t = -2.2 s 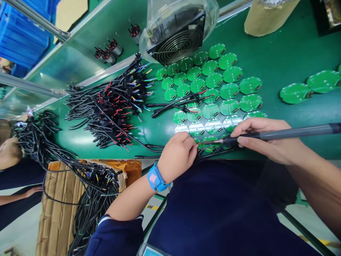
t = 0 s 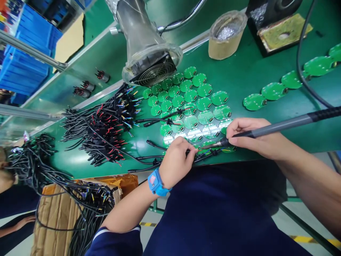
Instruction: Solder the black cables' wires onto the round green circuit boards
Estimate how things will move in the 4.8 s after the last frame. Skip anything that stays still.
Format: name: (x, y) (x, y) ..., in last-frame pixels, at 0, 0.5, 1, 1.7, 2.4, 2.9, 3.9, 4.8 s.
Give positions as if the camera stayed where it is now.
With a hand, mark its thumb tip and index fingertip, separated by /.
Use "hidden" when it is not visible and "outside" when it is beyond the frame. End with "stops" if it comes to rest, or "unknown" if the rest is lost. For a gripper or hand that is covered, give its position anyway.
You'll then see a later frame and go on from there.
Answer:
grey soldering iron: (269, 129) (264, 132) (262, 131) (262, 133) (264, 135) (283, 142) (306, 146) (299, 146)
black cable with coloured wires: (160, 119) (160, 119) (160, 119) (160, 119) (160, 119) (160, 119) (169, 151) (170, 149)
left hand: (196, 149)/(195, 153) (196, 149)/(195, 152) (196, 150)/(196, 152) (196, 151)/(197, 155) (196, 150)/(196, 154) (197, 150)/(196, 154) (208, 147)/(210, 146) (212, 145)/(212, 148)
right hand: (226, 140)/(229, 140) (226, 141)/(229, 140) (228, 138)/(231, 138) (225, 140)/(228, 139) (228, 142)/(231, 141) (256, 141)/(260, 139) (258, 143)/(266, 142) (252, 143)/(260, 145)

